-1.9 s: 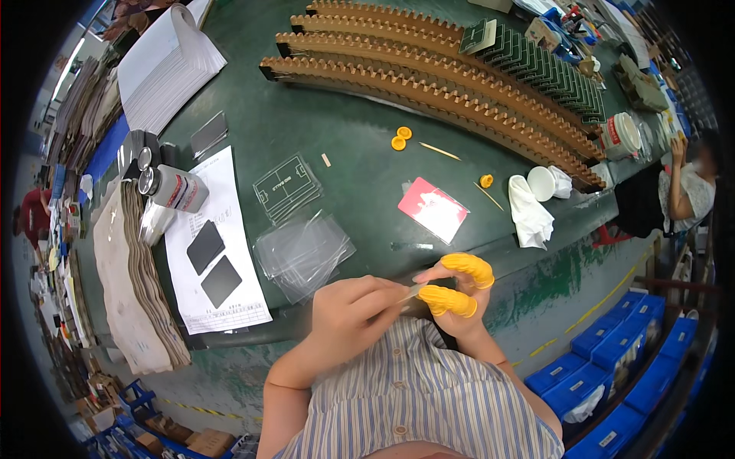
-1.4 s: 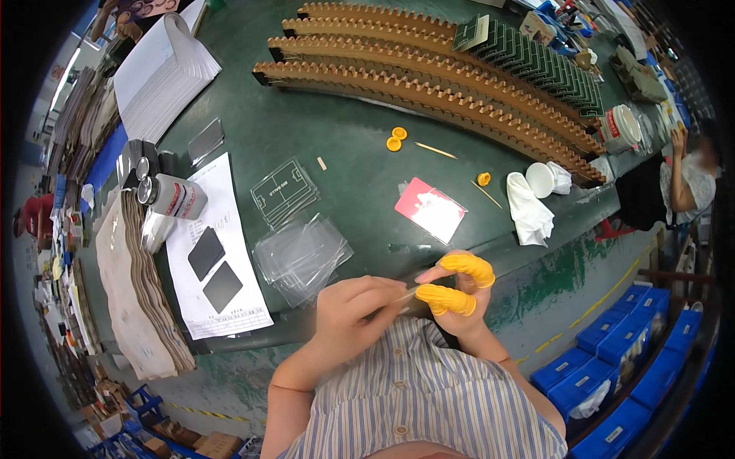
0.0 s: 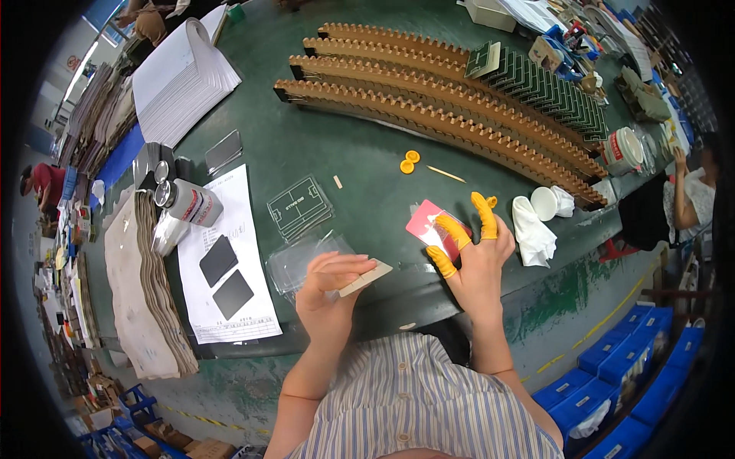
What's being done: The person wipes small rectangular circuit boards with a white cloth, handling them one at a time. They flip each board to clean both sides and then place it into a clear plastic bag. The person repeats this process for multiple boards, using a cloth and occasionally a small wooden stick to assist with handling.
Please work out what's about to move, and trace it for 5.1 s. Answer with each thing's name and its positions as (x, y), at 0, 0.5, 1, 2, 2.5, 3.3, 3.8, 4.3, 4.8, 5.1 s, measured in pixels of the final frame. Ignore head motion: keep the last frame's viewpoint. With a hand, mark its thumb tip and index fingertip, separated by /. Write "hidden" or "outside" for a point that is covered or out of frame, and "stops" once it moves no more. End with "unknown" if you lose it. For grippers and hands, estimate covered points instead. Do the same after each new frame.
small rectangular board, dark green with a cream back: (363, 278) (365, 278) (374, 279) (387, 283) stops
left hand: (367, 276)/(350, 281) (365, 278)/(351, 284) (375, 280)/(365, 283) (375, 287)/(373, 291) stops
right hand: (434, 251)/(449, 223) (436, 243)/(449, 221) (467, 279)/(460, 229) (391, 322)/(389, 296) (394, 315)/(392, 290) (404, 303)/(406, 277) (406, 299)/(415, 267) (394, 310)/(392, 287) (390, 313)/(384, 294) (398, 305)/(394, 286)

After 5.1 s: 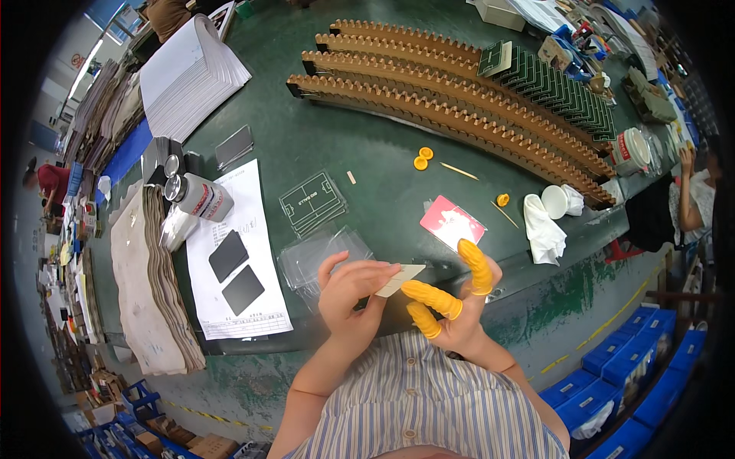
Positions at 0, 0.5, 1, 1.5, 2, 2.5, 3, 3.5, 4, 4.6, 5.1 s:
small rectangular board, dark green with a cream back: (397, 280) (399, 280) (399, 280) (398, 279) (398, 280) (396, 283) (392, 282) (386, 281) (381, 286) (407, 290) (406, 291)
left hand: (391, 283)/(387, 283) (389, 282)/(386, 284) (388, 282)/(387, 285) (390, 282)/(387, 284) (390, 281)/(386, 284) (387, 284)/(387, 284) (389, 281)/(381, 286) (386, 280)/(373, 282) (390, 285)/(368, 286) (408, 292)/(397, 292) (406, 294)/(392, 295)
right hand: (411, 301)/(409, 282) (403, 311)/(400, 291) (403, 311)/(399, 293) (413, 302)/(413, 280) (415, 301)/(417, 278) (417, 299)/(421, 274) (423, 296)/(429, 267) (420, 297)/(424, 268) (415, 303)/(446, 259) (424, 298)/(445, 269) (422, 296)/(452, 266)

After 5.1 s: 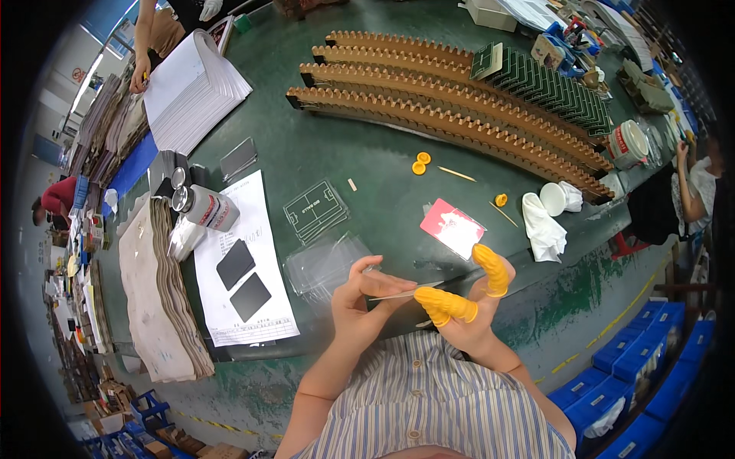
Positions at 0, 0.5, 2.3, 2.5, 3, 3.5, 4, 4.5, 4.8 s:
small rectangular board, dark green with a cream back: (408, 293) (407, 293) (402, 274) (403, 274) (403, 273) (404, 273) (394, 265) (360, 247) (353, 248)
left hand: (408, 296)/(394, 296) (405, 295)/(386, 296) (396, 281)/(381, 285) (396, 281)/(382, 285) (392, 284)/(386, 288) (395, 284)/(382, 288) (390, 273)/(375, 281) (365, 254)/(346, 263) (358, 252)/(340, 259)
right hand: (424, 297)/(451, 266) (417, 300)/(462, 259) (447, 247)/(462, 219) (454, 257)/(475, 223) (402, 322)/(403, 293) (404, 318)/(408, 288) (430, 280)/(459, 249) (425, 266)/(456, 235) (433, 259)/(469, 233)

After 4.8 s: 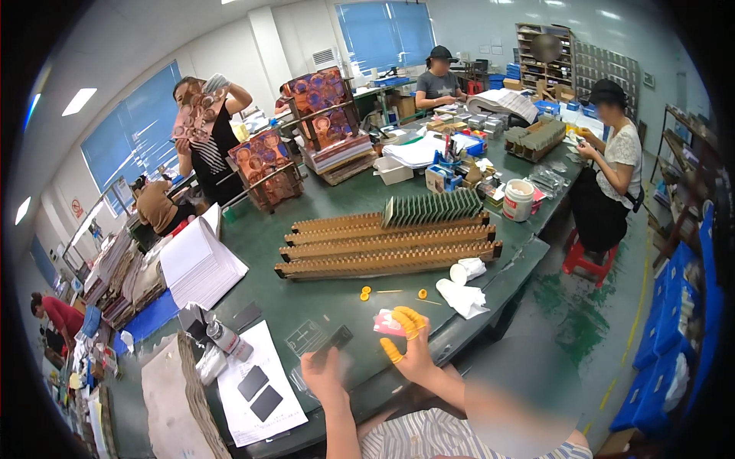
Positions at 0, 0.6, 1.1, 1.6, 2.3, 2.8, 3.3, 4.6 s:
small rectangular board, dark green with a cream back: (331, 348) (336, 350) (342, 351) (351, 342) (351, 342) (353, 343) (353, 344) (361, 354)
left hand: (335, 350)/(324, 356) (340, 355)/(327, 358) (344, 357)/(331, 357) (354, 350)/(345, 354) (355, 350)/(346, 355) (356, 350)/(347, 357) (357, 350)/(346, 356) (361, 362)/(349, 363)
right hand: (383, 342)/(396, 315) (384, 346)/(395, 317) (389, 348)/(398, 317) (385, 341)/(397, 309) (385, 341)/(396, 309) (387, 341)/(397, 309) (389, 341)/(399, 309) (390, 358)/(401, 323)

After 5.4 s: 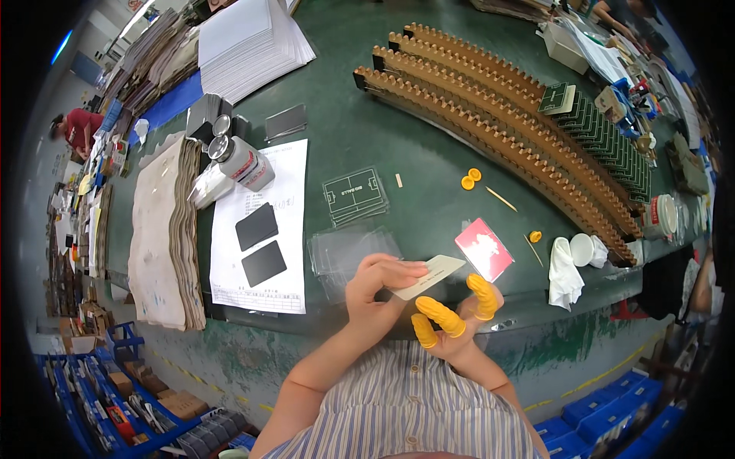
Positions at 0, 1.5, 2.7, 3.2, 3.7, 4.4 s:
small rectangular board, dark green with a cream back: (428, 277) (428, 275) (420, 282) (424, 297) (436, 304) (418, 294)
left hand: (420, 285)/(408, 285) (422, 285)/(411, 284) (416, 287)/(399, 283) (425, 300)/(411, 292) (427, 302)/(426, 299) (424, 296)/(407, 295)
right hand: (415, 313)/(418, 300) (416, 312)/(419, 299) (449, 299)/(500, 261) (446, 310)/(495, 275) (433, 320)/(468, 288) (439, 315)/(449, 305)

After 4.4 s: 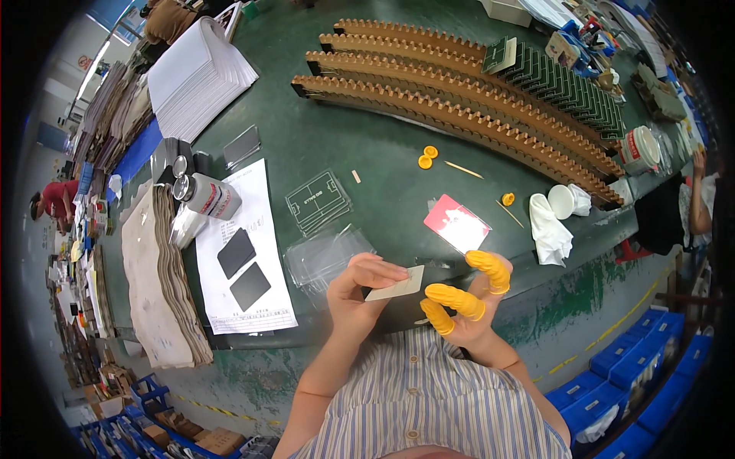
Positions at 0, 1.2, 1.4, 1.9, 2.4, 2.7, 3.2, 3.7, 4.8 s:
left hand: (403, 285)/(385, 287) (397, 282)/(382, 285) (399, 281)/(380, 278) (399, 284)/(383, 273) (401, 285)/(387, 275) (401, 285)/(386, 274) (402, 283)/(389, 277) stops
right hand: (423, 301)/(427, 289) (417, 301)/(422, 282) (456, 257)/(474, 229) (455, 244)/(472, 218) (449, 247)/(467, 217) (449, 248)/(466, 220) (449, 246)/(466, 216) (425, 307)/(433, 290) (417, 311)/(420, 283)

